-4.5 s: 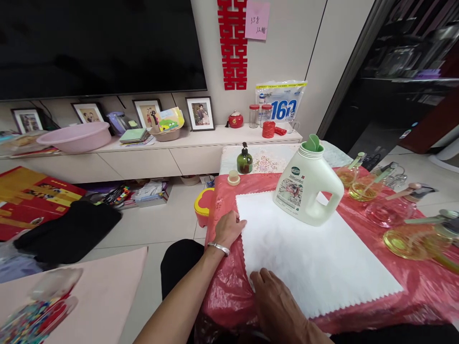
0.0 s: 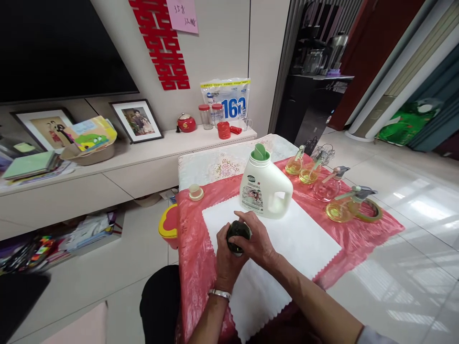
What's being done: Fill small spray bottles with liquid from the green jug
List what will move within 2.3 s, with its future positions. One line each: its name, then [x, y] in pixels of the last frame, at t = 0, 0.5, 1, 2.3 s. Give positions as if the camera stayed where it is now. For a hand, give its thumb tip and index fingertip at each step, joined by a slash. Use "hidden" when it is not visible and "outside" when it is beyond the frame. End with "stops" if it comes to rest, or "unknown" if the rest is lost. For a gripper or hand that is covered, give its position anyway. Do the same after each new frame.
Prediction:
black pump head: [237, 230] [237, 227] [234, 233] [287, 235]
right hand: [234, 238]/[234, 214] [232, 239]/[234, 232] [239, 239]/[231, 232] [294, 211]/[293, 202]

